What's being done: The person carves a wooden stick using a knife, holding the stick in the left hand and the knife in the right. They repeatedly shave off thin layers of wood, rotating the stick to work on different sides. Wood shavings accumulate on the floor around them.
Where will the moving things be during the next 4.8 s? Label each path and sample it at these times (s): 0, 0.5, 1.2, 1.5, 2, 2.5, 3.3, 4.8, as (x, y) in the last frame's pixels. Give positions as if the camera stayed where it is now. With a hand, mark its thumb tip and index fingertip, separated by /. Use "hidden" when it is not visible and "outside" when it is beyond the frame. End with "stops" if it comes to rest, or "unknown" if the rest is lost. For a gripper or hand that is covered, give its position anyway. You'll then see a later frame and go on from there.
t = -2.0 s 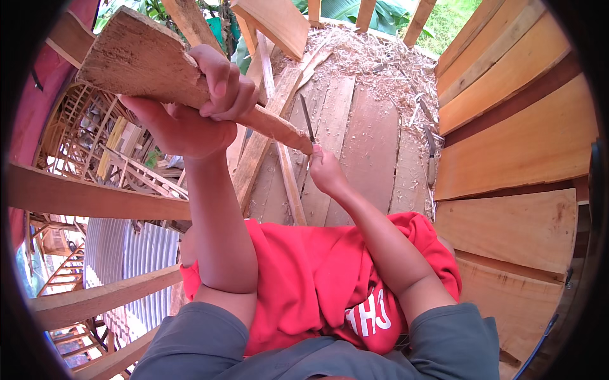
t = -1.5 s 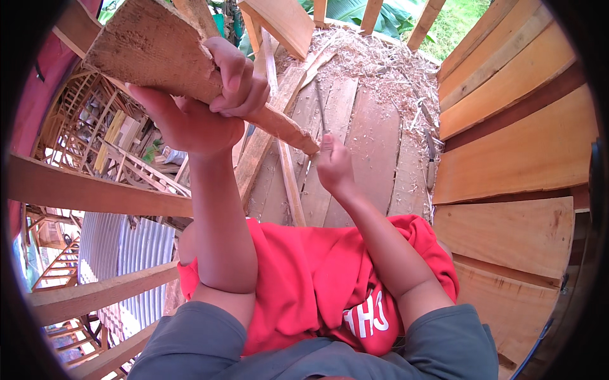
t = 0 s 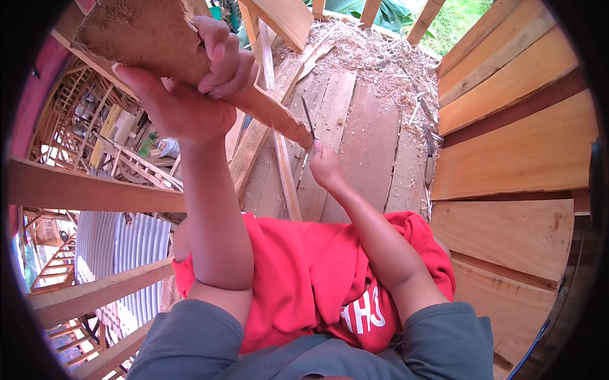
carved wooden stick: (190, 65) (200, 55) (198, 63) (201, 63) (200, 64) (213, 57) (192, 60) (210, 52)
knife with dark handle: (310, 125) (308, 123) (306, 112) (308, 106) (304, 119) (310, 125) (303, 124) (304, 127)
left hand: (103, 91)/(204, 55) (106, 77)/(210, 39) (109, 82)/(219, 43) (106, 85)/(217, 44) (109, 79)/(223, 41) (108, 85)/(223, 47) (99, 75)/(208, 37) (122, 51)/(224, 31)
right hand: (315, 137)/(309, 155) (312, 134)/(311, 148) (316, 126)/(312, 139) (316, 130)/(309, 146) (313, 135)/(306, 149) (315, 136)/(313, 148) (310, 138)/(310, 147) (313, 138)/(314, 152)

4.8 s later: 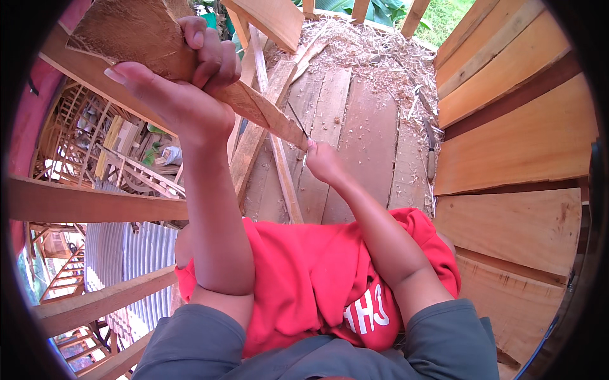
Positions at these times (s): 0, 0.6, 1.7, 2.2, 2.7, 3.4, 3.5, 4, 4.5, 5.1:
carved wooden stick: (185, 65) (173, 78) (135, 140) (140, 138) (142, 140) (140, 136) (141, 131) (194, 127) (197, 129) (223, 138)
knife with dark handle: (302, 128) (303, 136) (285, 131) (290, 134) (283, 128) (282, 128) (299, 133) (302, 139) (300, 130) (301, 114)
left hand: (97, 76)/(200, 40) (90, 93)/(187, 54) (80, 163)/(141, 135) (76, 166)/(136, 131) (73, 164)/(138, 129) (71, 159)/(135, 125) (73, 152)/(138, 122) (72, 158)/(133, 120) (72, 161)/(133, 132) (71, 194)/(148, 143)
right hand: (311, 139)/(313, 153) (309, 145)/(315, 153) (295, 138)/(300, 154) (301, 140)/(306, 156) (296, 140)/(300, 154) (296, 140)/(299, 152) (303, 143)/(307, 156) (311, 146)/(315, 154) (310, 141)/(312, 153) (317, 124)/(323, 140)

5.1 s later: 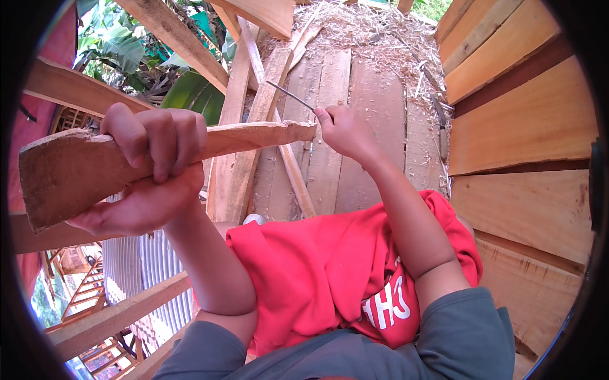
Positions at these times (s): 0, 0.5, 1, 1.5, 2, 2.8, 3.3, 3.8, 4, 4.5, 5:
carved wooden stick: (211, 141) (152, 163) (132, 167) (129, 170) (128, 168) (131, 168) (130, 165) (126, 170) (128, 169) (122, 174) (120, 178)
knife with dark handle: (303, 102) (333, 113) (344, 124) (364, 152) (366, 113) (400, 169) (413, 117) (401, 93) (364, 154) (361, 90) (327, 127)
left hand: (63, 225)/(132, 159) (47, 299)/(56, 236) (52, 302)/(59, 228) (48, 282)/(64, 222) (52, 279)/(66, 215) (52, 273)/(69, 214) (52, 275)/(67, 211) (53, 273)/(68, 215) (54, 275)/(68, 214) (56, 289)/(65, 227) (59, 292)/(67, 229)
right hand: (321, 111)/(329, 127) (350, 125)/(353, 125) (361, 130)/(360, 122) (379, 147)/(372, 136) (380, 131)/(378, 120) (422, 169)/(415, 160) (423, 126)/(422, 113) (409, 110)/(409, 99) (387, 146)/(379, 138) (365, 114)/(365, 105) (347, 127)/(344, 118)

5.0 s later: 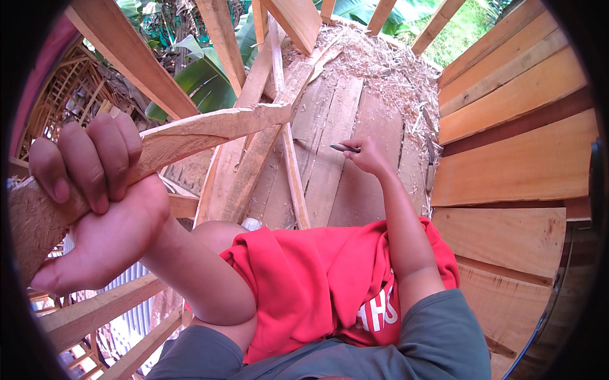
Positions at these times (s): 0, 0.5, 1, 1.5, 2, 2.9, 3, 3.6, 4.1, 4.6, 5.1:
carved wooden stick: (162, 145) (168, 143) (198, 108) (200, 91) (257, 110) (250, 119) (234, 126) (221, 115) (215, 110) (221, 111) (214, 118)
knife with dark handle: (330, 145) (385, 116) (326, 133) (321, 144) (329, 144) (332, 144) (335, 127) (332, 128) (326, 138) (334, 131) (329, 125)
left hand: (41, 282)/(69, 193) (39, 277)/(73, 187) (94, 155)/(220, 112) (100, 114)/(219, 94) (137, 98)/(282, 128) (124, 97)/(268, 121) (118, 112)/(253, 127) (119, 101)/(242, 116) (106, 92)/(233, 105) (110, 100)/(238, 112) (109, 107)/(234, 116)
right hand: (350, 149)/(347, 140) (386, 131)/(388, 130) (336, 148)/(338, 150) (325, 157)/(329, 165) (331, 155)/(323, 173) (334, 157)/(327, 174) (343, 140)/(333, 158) (340, 140)/(333, 158) (332, 150)/(329, 166) (337, 141)/(334, 151) (340, 137)/(339, 158)

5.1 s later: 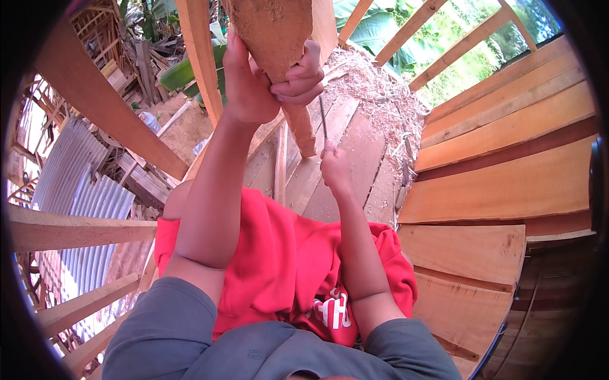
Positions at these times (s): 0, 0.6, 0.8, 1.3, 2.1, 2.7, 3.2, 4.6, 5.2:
carved wooden stick: (278, 66) (277, 66) (291, 66) (275, 66) (267, 62) (270, 58) (265, 55) (262, 50) (277, 50)
knife with dark handle: (324, 127) (321, 131) (322, 142) (340, 131) (329, 124) (334, 121) (320, 117) (318, 123) (317, 139)
left hand: (215, 24)/(285, 74) (214, 25)/(284, 72) (223, 21)/(296, 72) (202, 33)/(276, 73) (193, 34)/(273, 73) (201, 28)/(280, 64) (205, 24)/(276, 56) (201, 18)/(268, 50) (209, 12)/(279, 51)
right hand: (331, 140)/(326, 158) (323, 143)/(320, 160) (321, 155)/(320, 168) (328, 146)/(320, 160) (323, 144)/(315, 154) (326, 141)/(319, 156) (321, 136)/(315, 153) (318, 142)/(312, 154) (316, 148)/(312, 160)

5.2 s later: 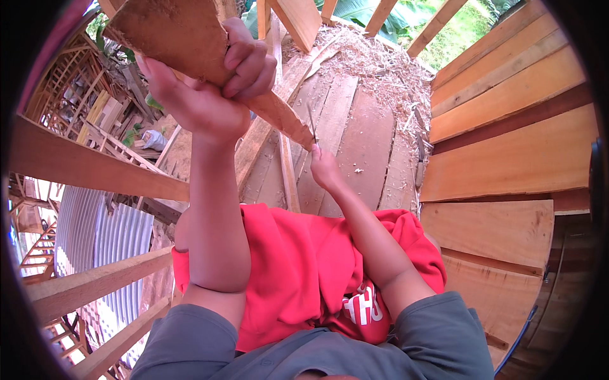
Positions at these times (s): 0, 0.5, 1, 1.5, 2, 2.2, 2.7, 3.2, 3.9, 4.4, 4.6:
carved wooden stick: (214, 68) (214, 74) (200, 76) (203, 70) (197, 71) (203, 70) (211, 82) (152, 89) (175, 90) (173, 94) (171, 95)
knife with dark handle: (313, 131) (315, 120) (312, 116) (325, 129) (304, 129) (316, 141) (325, 121) (334, 187) (375, 122) (343, 142) (329, 152)
left hand: (120, 67)/(222, 66) (119, 68)/(220, 68) (118, 76)/(211, 69) (120, 73)/(215, 67) (121, 70)/(209, 66) (117, 79)/(214, 68) (190, 119)/(248, 99) (110, 82)/(168, 89) (112, 77)/(172, 85) (112, 78)/(168, 84) (109, 79)/(166, 84)
right hand: (314, 141)/(313, 153) (312, 139)/(312, 150) (311, 138)/(310, 149) (329, 142)/(334, 147) (312, 143)/(313, 150) (318, 148)/(323, 156) (334, 135)/(335, 144) (352, 183)/(348, 178) (371, 142)/(374, 138) (360, 151)/(356, 143) (349, 155)/(344, 146)

